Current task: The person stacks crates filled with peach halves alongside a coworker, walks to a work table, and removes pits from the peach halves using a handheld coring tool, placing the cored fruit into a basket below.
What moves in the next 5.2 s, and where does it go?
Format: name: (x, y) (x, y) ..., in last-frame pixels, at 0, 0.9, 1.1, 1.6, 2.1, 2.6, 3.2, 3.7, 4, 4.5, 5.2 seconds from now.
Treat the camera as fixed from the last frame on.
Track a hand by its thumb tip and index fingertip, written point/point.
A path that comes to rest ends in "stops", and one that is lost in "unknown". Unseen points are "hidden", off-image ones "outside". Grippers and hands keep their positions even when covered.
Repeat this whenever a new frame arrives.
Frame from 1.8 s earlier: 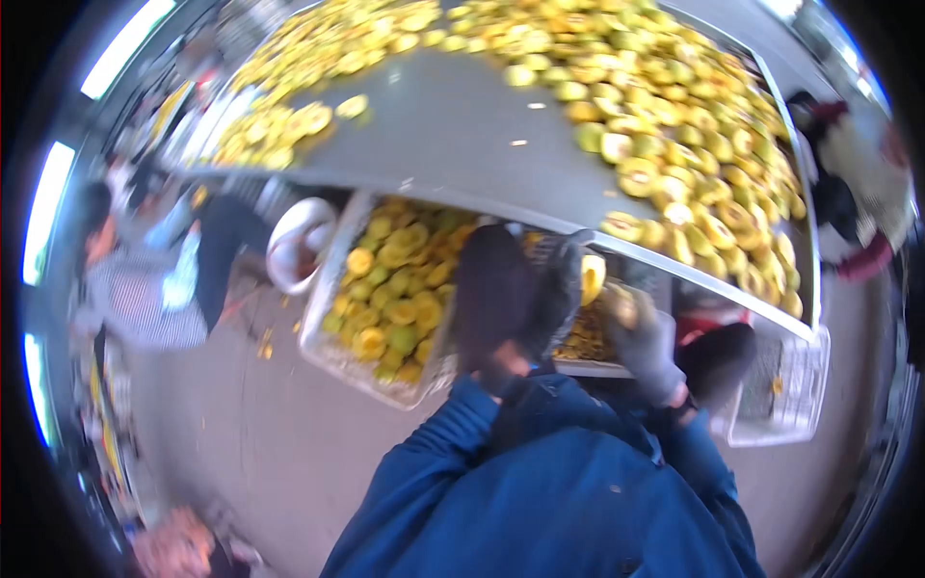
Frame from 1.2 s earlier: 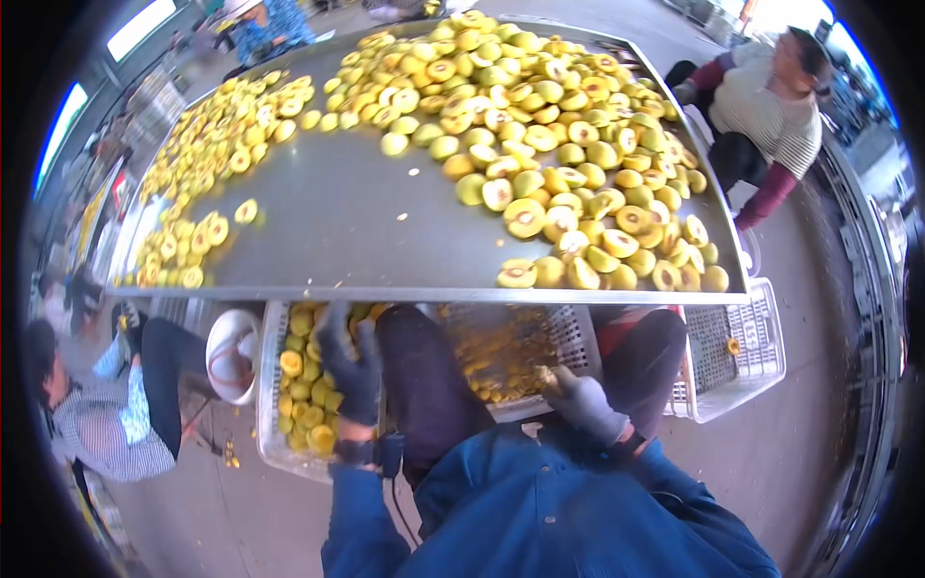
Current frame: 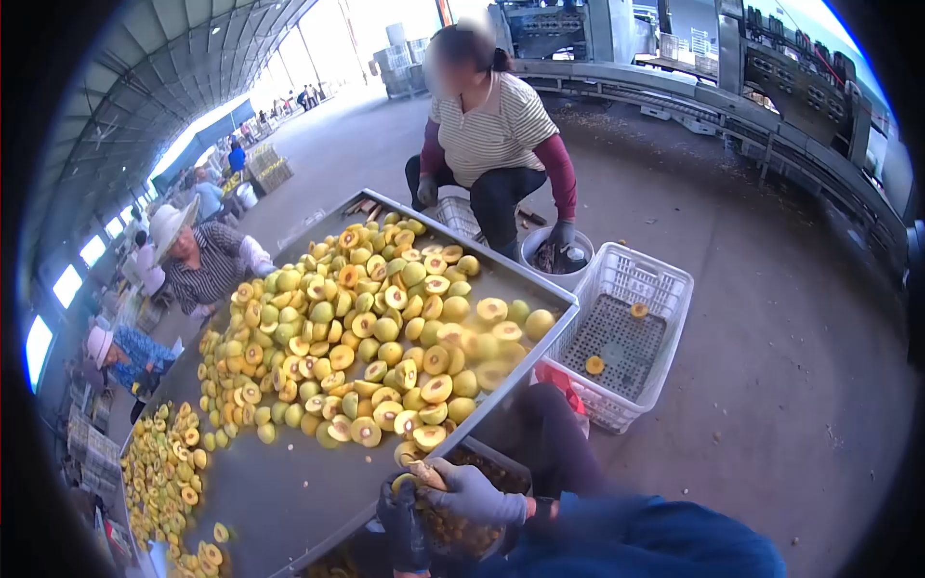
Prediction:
wooden-handled coring tool: (426, 474) (431, 491) (417, 513) (416, 521) (419, 514) (428, 522) (421, 532) (443, 532) (448, 524) (456, 510) (466, 491)
yellow peach half: (405, 486) (390, 503) (384, 512) (383, 520) (394, 508) (402, 512) (397, 518) (392, 519) (355, 571) hidden hidden
left hand: (408, 485)/(408, 473) (348, 510)/(364, 470) (344, 518)/(364, 483) (347, 526)/(371, 499) (357, 501)/(385, 486) (367, 503)/(392, 492) (352, 509)/(394, 503) (351, 509)/(386, 497) outside/(341, 559) outside (379, 442)/(364, 438)
right hand: (425, 491)/(420, 466) (424, 515)/(423, 493) (424, 530)/(423, 514) (421, 537)/(428, 524) (425, 538)/(416, 530) (437, 539)/(432, 528) (431, 551)/(438, 551) (439, 546)/(433, 534) (490, 515)/(490, 506) (483, 520)/(487, 511) (471, 503)/(474, 489)

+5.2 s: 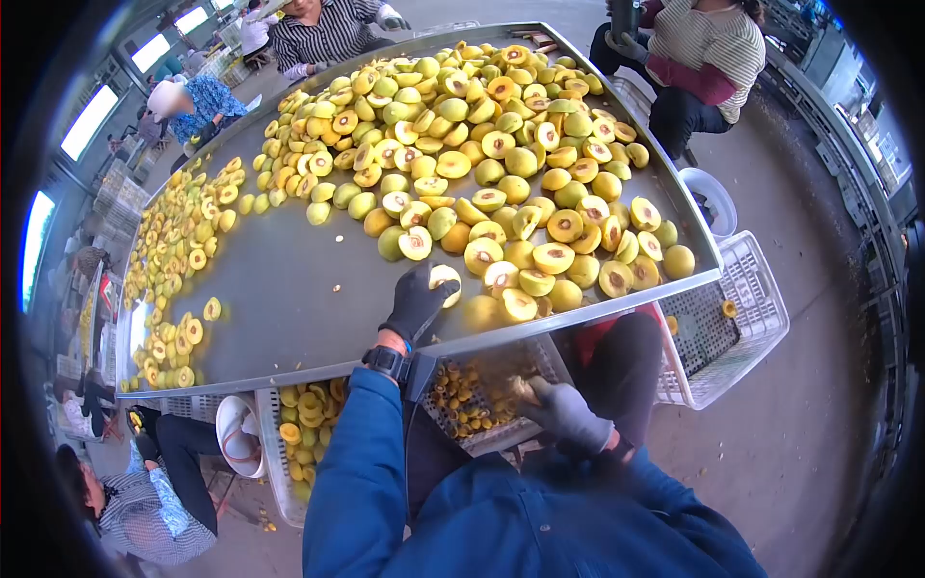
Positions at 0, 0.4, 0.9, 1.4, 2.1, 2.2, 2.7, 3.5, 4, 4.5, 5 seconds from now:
wooden-handled coring tool: (522, 390) (489, 341) (457, 396) (458, 408) (478, 392) (465, 384) (453, 415) (468, 416) (452, 420) (456, 443) (482, 407)
yellow peach half: (444, 285) (452, 353) (433, 394) (436, 398) (455, 381) (438, 383) (425, 398) (443, 389) (435, 394) (447, 419) (424, 400)
left hand: (458, 284)/(440, 269) (438, 348)/(438, 313) (386, 405)/(409, 345) (404, 402)/(414, 359) (422, 407)/(424, 342) (401, 398)/(415, 343) (373, 392)/(409, 359) (425, 393)/(433, 356) (393, 384)/(428, 360) (400, 402)/(447, 397) (373, 389)/(415, 376)
right hand: (520, 406)/(531, 392) (468, 368)/(468, 363) (459, 419)/(478, 408) (455, 432)/(472, 415) (460, 430)/(451, 408) (466, 426)/(458, 404) (458, 433)/(475, 422) (467, 450)/(461, 435) (454, 448)/(462, 432) (464, 479)/(461, 470) (483, 415)/(479, 401)

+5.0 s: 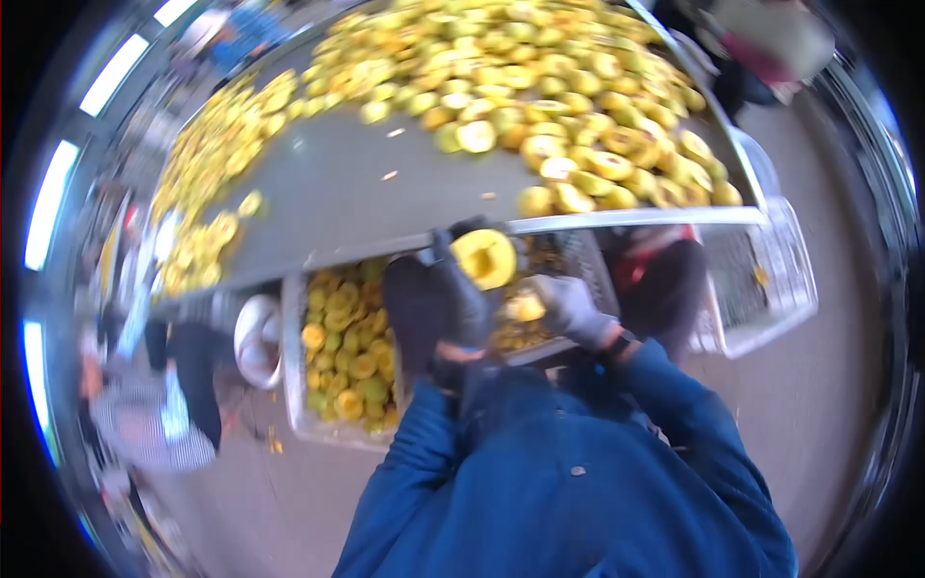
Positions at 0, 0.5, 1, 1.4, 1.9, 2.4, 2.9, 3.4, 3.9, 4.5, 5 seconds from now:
wooden-handled coring tool: (530, 296) (546, 308) (559, 318) (575, 265) (555, 219) (529, 243) (517, 271) (515, 280) (504, 300) (504, 298) (548, 305)
yellow peach half: (476, 136) (476, 136) (476, 136) (484, 155) (529, 218) (491, 244) (504, 248) (504, 245) (483, 264) (505, 261) (394, 319)
left hand: (431, 239)/(478, 230) (302, 417)/(304, 417) (452, 147)/(438, 129) (489, 157)/(480, 137) (522, 225)/(513, 207) (451, 228)/(492, 207) (481, 237)/(489, 211) (483, 220)/(507, 217) (451, 219)/(495, 228) (445, 213)/(504, 228) (349, 317)/(379, 297)
right hand: (530, 306)/(528, 290) (561, 316)/(549, 307) (561, 330)/(571, 322) (570, 279)/(582, 270) (528, 236)/(539, 220) (511, 269)/(537, 254) (513, 295)/(536, 286) (512, 312)/(519, 299) (507, 334)/(499, 322) (506, 328)/(507, 309) (549, 316)/(553, 305)

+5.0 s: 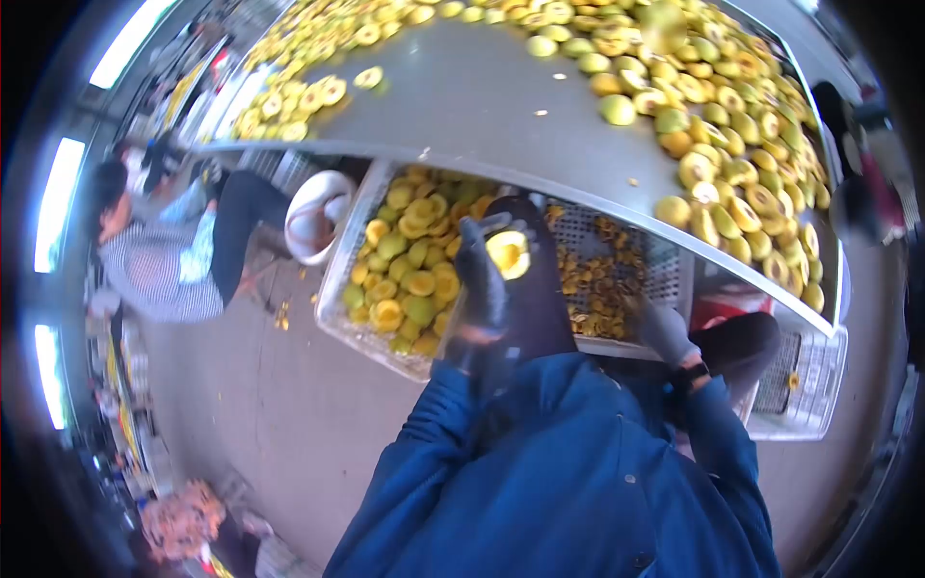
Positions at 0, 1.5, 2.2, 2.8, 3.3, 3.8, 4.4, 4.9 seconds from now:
wooden-handled coring tool: (633, 309) (712, 273) (745, 260) (773, 282) (722, 272) (728, 279) (715, 275) (717, 285)
yellow peach half: (672, 211) (696, 166) (728, 236) (751, 234) (741, 247) (751, 256) (750, 251) (757, 260)
left hand: (463, 231)/(499, 225) (690, 146)/(696, 150) (718, 195)/(726, 198) (739, 185)/(756, 208) (729, 190)/(743, 216) (733, 201)/(751, 225) (750, 209)/(740, 220) (759, 208)/(754, 236)
right hand: (630, 319)/(637, 312) (702, 284)/(714, 284) (735, 268)/(731, 246) (755, 292)/(776, 278) (708, 296)/(725, 285) (711, 303)/(734, 297) (702, 290)/(717, 290) (700, 312)/(701, 290)

